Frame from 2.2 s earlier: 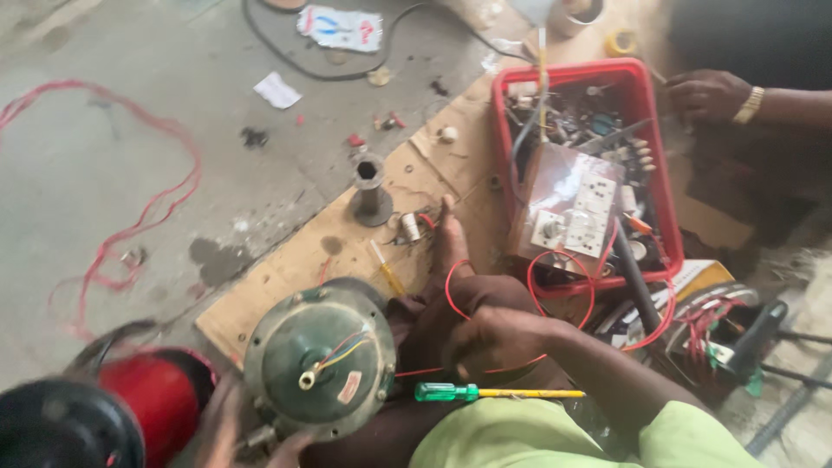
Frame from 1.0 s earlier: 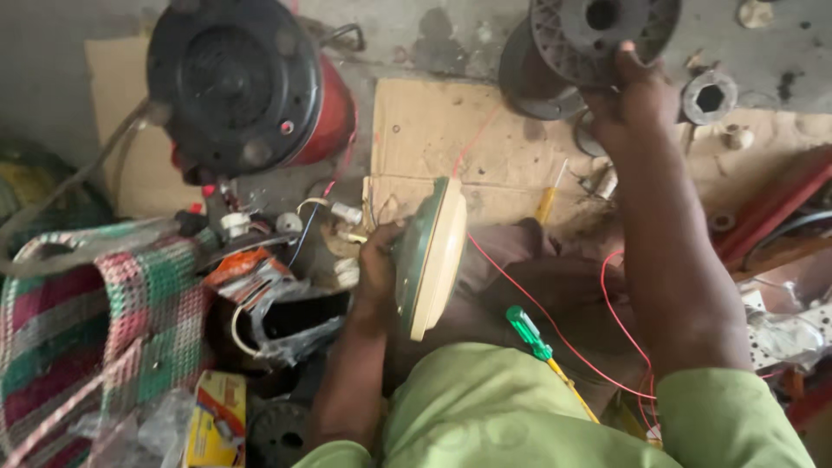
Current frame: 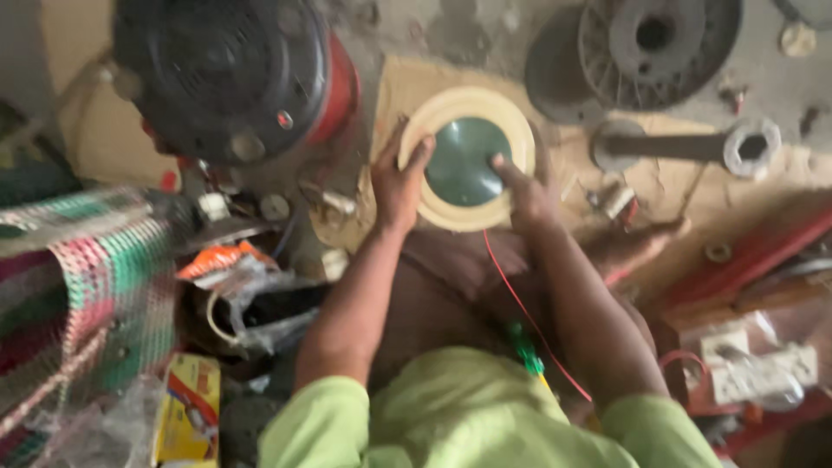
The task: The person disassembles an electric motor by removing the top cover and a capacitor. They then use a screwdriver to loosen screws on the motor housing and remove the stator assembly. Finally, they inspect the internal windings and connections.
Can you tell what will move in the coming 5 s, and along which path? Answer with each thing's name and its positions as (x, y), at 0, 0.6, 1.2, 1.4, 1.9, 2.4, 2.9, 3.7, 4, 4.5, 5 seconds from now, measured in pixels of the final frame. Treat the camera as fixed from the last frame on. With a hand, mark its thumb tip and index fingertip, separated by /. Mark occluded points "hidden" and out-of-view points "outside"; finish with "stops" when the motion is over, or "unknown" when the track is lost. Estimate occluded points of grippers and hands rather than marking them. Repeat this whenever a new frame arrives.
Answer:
green and cream ceiling fan motor: (467, 159) (475, 158) (481, 158) (476, 161) (468, 154) (505, 159) (482, 150) (523, 137) (478, 149) (526, 137) (475, 155)
left hand: (438, 129)/(419, 102) (446, 151)/(425, 113) (444, 164)/(422, 122) (449, 152)/(431, 117) (437, 145)/(416, 110) (444, 173)/(412, 124) (444, 160)/(409, 114) (458, 180)/(414, 120) (451, 142)/(432, 113) (449, 159)/(407, 104) (444, 153)/(416, 116)
right hand: (490, 145)/(513, 113) (503, 160)/(525, 154) (517, 167)/(556, 128) (503, 149)/(533, 111) (501, 149)/(530, 112) (534, 165)/(585, 112) (515, 155)/(553, 110) (562, 174)/(620, 112) (515, 136)/(548, 116) (560, 164)/(624, 109) (505, 141)/(537, 100)

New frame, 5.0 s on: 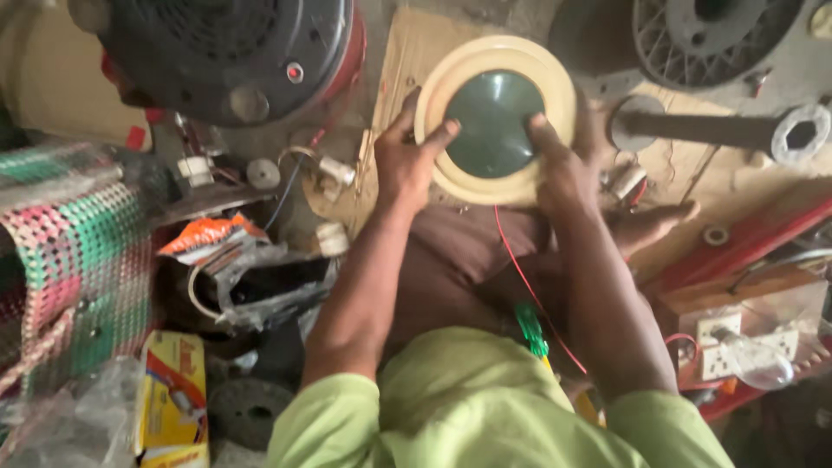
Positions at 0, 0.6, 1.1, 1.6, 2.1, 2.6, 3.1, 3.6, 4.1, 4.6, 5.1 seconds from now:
green and cream ceiling fan motor: (495, 121) (496, 125) (489, 122) (551, 98) (490, 115) (491, 113) (548, 83) (490, 110) (490, 108) (493, 132) (488, 157)
left hand: (462, 117)/(430, 72) (467, 118)/(441, 75) (461, 127)/(436, 89) (476, 124)/(433, 65) (464, 100)/(432, 61) (458, 97)/(441, 67) (474, 98)/(433, 39) (466, 85)/(437, 39) (463, 104)/(449, 75) (437, 100)/(432, 81) (440, 148)/(429, 136)
right hand: (532, 108)/(569, 62) (532, 108)/(556, 67) (533, 106)/(574, 65) (586, 133)/(641, 69) (536, 100)/(560, 59) (529, 111)/(555, 73) (583, 126)/(637, 68) (532, 92)/(568, 53) (527, 91)/(545, 61) (581, 91)/(541, 69) (548, 136)/(538, 131)

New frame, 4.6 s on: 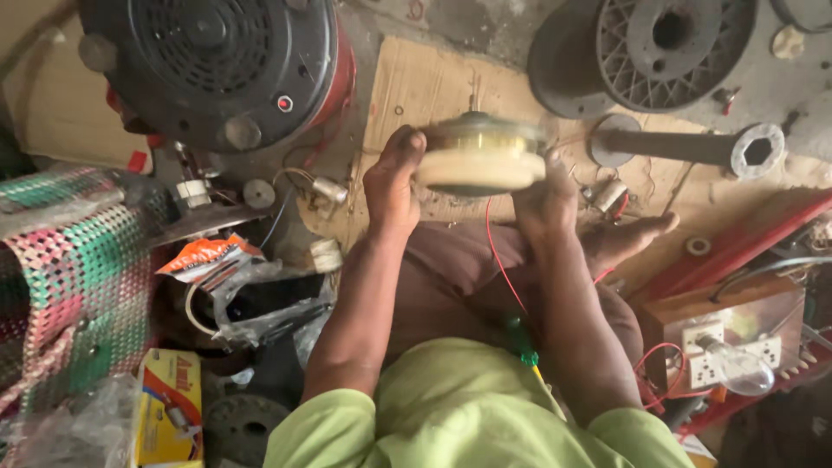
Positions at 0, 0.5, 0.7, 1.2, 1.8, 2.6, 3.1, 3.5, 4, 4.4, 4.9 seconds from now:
green and cream ceiling fan motor: (478, 153) (474, 177) (477, 175) (555, 120) (622, 221) outside outside outside outside outside outside
left hand: (424, 125)/(420, 106) (429, 168)/(419, 157) (434, 167)/(424, 136) (458, 71)/(443, 97) (540, 276)/(494, 157) unknown
right hand: (558, 116)/(522, 95) (529, 157)/(520, 153) (536, 153)/(521, 148) (675, 84)/(607, 64) (779, 177)/(719, 119) outside outside unknown

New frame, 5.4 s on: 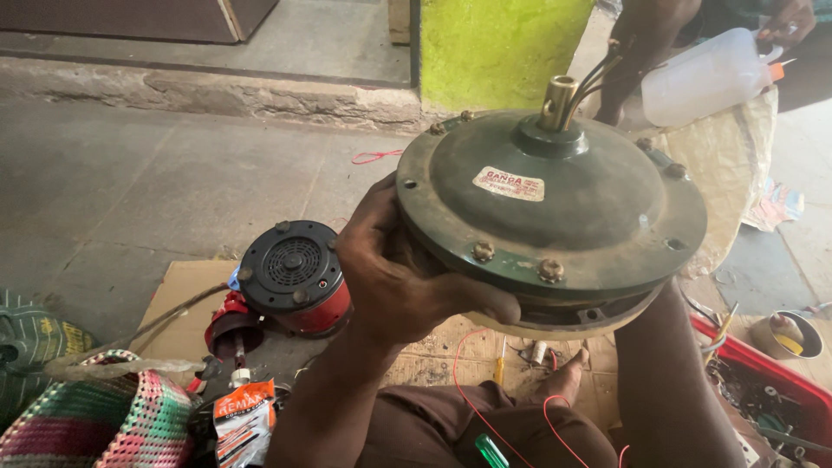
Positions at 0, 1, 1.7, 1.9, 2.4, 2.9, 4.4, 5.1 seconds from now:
green and cream ceiling fan motor: (550, 221) (550, 224) (472, 299) (433, 381) outside outside (432, 354) (431, 343)
wide dark plastic spool: hidden hidden hidden (489, 262) (489, 262) (458, 288) hidden hidden
left hand: (504, 303)/(456, 171) (509, 307)/(461, 174) (408, 300)/(401, 264) (378, 373)/(386, 365) outside outside (409, 357)/(381, 328) (402, 340)/(380, 326)
right hand: (631, 172)/(608, 151) (626, 175)/(602, 155) (580, 279)/(552, 261) (510, 339)/(476, 328) (474, 347)/(475, 351) (486, 294)/(479, 283) (485, 345)/(487, 336) (461, 359)/(461, 359)

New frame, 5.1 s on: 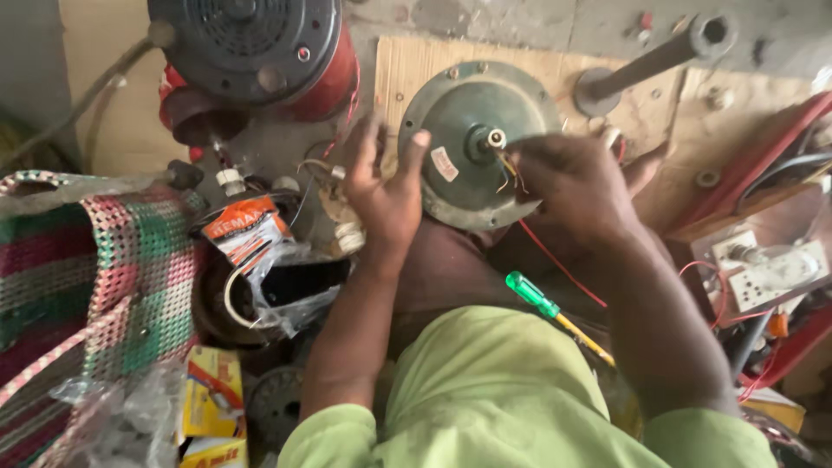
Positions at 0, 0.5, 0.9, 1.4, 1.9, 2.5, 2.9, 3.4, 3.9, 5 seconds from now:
left hand: (436, 134)/(402, 109) (491, 168)/(480, 150) (480, 165)/(473, 137) (475, 159)/(469, 143) (518, 143)/(526, 123) (499, 139)/(500, 125) (503, 139)/(508, 127) (487, 171)/(483, 119) (484, 169)/(477, 121) (477, 164)/(479, 121)
right hand: (518, 163)/(514, 158) (517, 145)/(507, 146) (515, 157)/(512, 150) (557, 182)/(558, 133) (524, 143)/(531, 144) (538, 133)/(541, 115) (507, 123)/(526, 139) (514, 185)/(514, 159) (508, 123)/(508, 105) (499, 161)/(501, 167)

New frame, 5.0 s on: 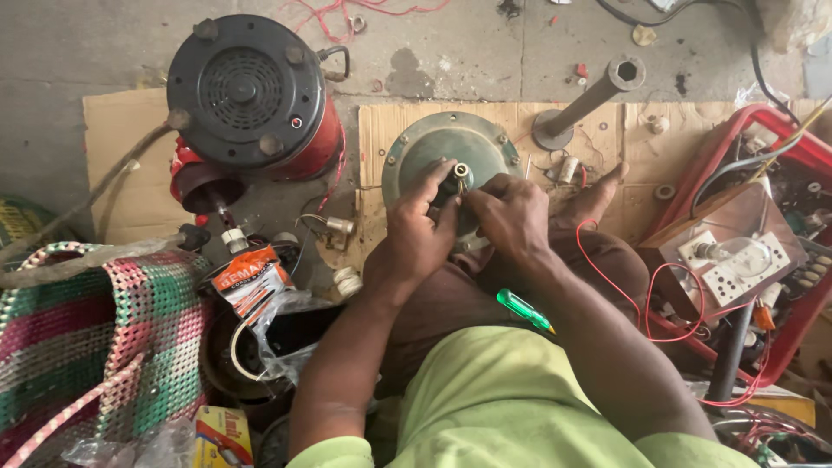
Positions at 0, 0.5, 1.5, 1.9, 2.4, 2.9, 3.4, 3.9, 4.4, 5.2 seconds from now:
right hand: (474, 194)/(477, 200) (476, 196)/(477, 192) (479, 190)/(490, 181) (476, 188)/(471, 174) (479, 179)/(476, 171) (477, 179)/(470, 171) (471, 183)/(469, 178) (466, 186)/(468, 171) (471, 185)/(468, 173) (487, 181)/(485, 180)

